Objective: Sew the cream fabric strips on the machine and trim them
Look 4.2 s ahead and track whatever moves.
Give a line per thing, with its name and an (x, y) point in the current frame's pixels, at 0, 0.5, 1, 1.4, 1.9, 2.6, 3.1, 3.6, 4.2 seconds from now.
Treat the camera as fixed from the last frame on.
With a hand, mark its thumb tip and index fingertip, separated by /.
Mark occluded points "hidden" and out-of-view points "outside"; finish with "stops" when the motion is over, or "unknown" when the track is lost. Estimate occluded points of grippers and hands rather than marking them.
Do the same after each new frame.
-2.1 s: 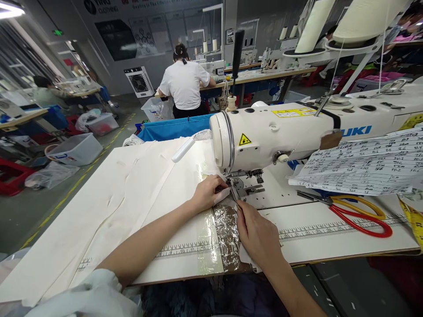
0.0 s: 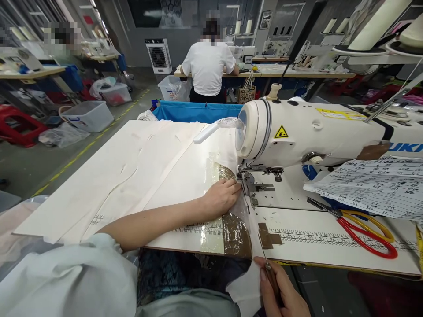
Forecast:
wooden-handled awl: (265, 235) (274, 255) (272, 250) (267, 231) (260, 216) (256, 212) (248, 219) (249, 198) (249, 197)
cream fabric piece: (252, 242) (251, 245) (248, 240) (245, 232) (242, 224) (238, 219) (232, 217) (235, 204) (234, 201)
left hand: (236, 196)/(240, 193) (229, 193)/(241, 186) (233, 189)/(240, 185) (233, 188)/(240, 186) (233, 191)/(240, 188) (235, 191)/(238, 188) (236, 182)/(236, 184) (232, 179)/(234, 183) (232, 179)/(235, 184)

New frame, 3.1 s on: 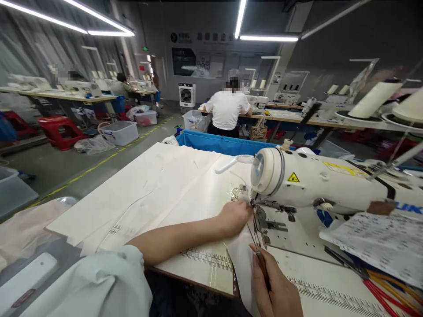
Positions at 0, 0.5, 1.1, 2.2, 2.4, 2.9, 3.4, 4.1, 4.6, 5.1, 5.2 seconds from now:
wooden-handled awl: (260, 257) (261, 234) (261, 233) (259, 233) (260, 232) (259, 233) (260, 233) (266, 248) (276, 287) (270, 276) (270, 276)
cream fabric piece: (242, 253) (245, 238) (246, 234) (244, 235) (245, 234) (244, 234) (244, 235) (249, 245) (253, 273) (253, 272) (253, 269)
left hand: (247, 215)/(247, 217) (244, 211)/(246, 216) (244, 211)/(247, 216) (246, 212)/(246, 216) (247, 212)/(247, 216) (248, 212)/(248, 216) (245, 212)/(245, 213) (245, 219)/(252, 224) (246, 234)/(256, 226) (247, 234)/(253, 221) (247, 234)/(253, 220)
right hand: (255, 261)/(248, 247) (266, 247)/(260, 235) (267, 243)/(260, 234) (265, 243)/(259, 232) (265, 244)/(260, 233) (264, 244)/(260, 232) (266, 244)/(260, 232) (268, 255)/(263, 243) (277, 300)/(270, 278) (275, 288)/(266, 271) (275, 285)/(266, 269)

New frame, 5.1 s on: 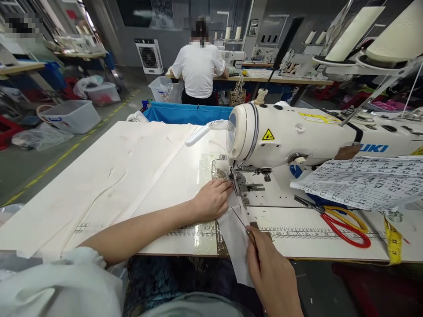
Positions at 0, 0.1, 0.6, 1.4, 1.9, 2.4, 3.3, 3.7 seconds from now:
wooden-handled awl: (249, 232) (249, 232) (246, 223) (240, 211) (241, 215) (260, 223) (262, 226) (257, 219)
cream fabric piece: (235, 232) (235, 229) (235, 222) (231, 206) (228, 199) (223, 180) (220, 175) (218, 169)
left hand: (228, 200)/(234, 187) (229, 200)/(234, 186) (230, 207)/(236, 191) (227, 198)/(233, 186) (232, 205)/(232, 195) (233, 207)/(235, 194) (233, 208)/(236, 195) (232, 201)/(233, 190)
right hand: (253, 241)/(246, 228) (253, 239)/(246, 227) (251, 230)/(243, 221) (244, 217)/(237, 209) (241, 219)/(235, 211) (256, 225)/(250, 219) (256, 226)/(252, 219) (255, 223)/(254, 208)

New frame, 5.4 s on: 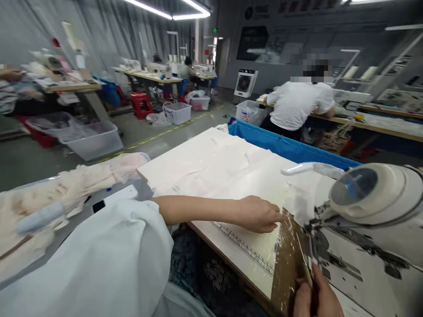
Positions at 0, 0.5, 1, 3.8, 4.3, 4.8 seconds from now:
wooden-handled awl: (307, 273) (287, 239) (269, 209) hidden hidden hidden
cream fabric piece: (202, 172) (193, 174) (224, 183) (312, 297) (320, 300) (318, 293)
left hand: (272, 224)/(277, 224) (186, 168)/(187, 172) (232, 197)/(234, 198) (307, 263)/(307, 249) stops

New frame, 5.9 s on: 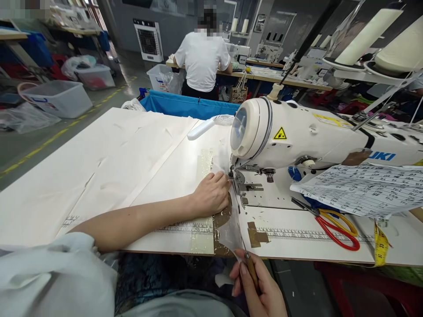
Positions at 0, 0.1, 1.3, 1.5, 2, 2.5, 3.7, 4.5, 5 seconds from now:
wooden-handled awl: (249, 262) (250, 263) (247, 229) (258, 233) (252, 224) (241, 200) (245, 216) (257, 266) (252, 255)
cream fabric piece: (232, 227) (232, 226) (233, 210) (237, 211) (238, 213) (228, 189) (232, 202) (240, 237) (235, 251)
left hand: (229, 195)/(230, 184) (228, 193)/(229, 183) (229, 196)/(230, 185) (227, 188)/(229, 184) (226, 179)/(227, 181) (228, 178)/(227, 180) (228, 187)/(230, 187) (226, 193)/(232, 189) (219, 191)/(232, 186)
right hand: (242, 262)/(234, 251) (242, 263)/(233, 250) (238, 227)/(232, 221) (248, 230)/(239, 221) (251, 232)/(243, 216) (243, 206)/(238, 196) (245, 220)/(241, 211) (252, 271)/(243, 255) (247, 257)/(235, 245)

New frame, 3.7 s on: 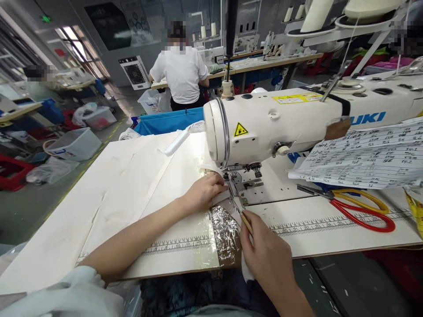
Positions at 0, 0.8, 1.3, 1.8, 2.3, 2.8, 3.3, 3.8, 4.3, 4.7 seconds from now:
wooden-handled awl: (245, 219) (268, 274) (261, 262) (261, 253) (268, 244) (259, 236) (252, 220) (245, 212) (231, 218) (243, 231)
cream fabric piece: (230, 207) (245, 243) (242, 260) (242, 256) (244, 251) (236, 243) (235, 235) (230, 224) (221, 223) (226, 217)
left hand: (224, 192)/(227, 191) (223, 198)/(230, 192) (216, 197)/(229, 189) (220, 191)/(227, 186) (221, 191)/(227, 188) (219, 191)/(228, 189) (219, 192)/(228, 190) (220, 191)/(226, 187) (225, 192)/(224, 189) (221, 182)/(222, 185)
right hand: (244, 225)/(241, 215) (264, 281)/(253, 263) (252, 266)/(244, 253) (248, 252)/(245, 241) (253, 244)/(250, 232) (248, 235)/(245, 226) (242, 221)/(240, 213) (238, 213)/(236, 206) (226, 221)/(218, 208) (243, 235)/(231, 221)

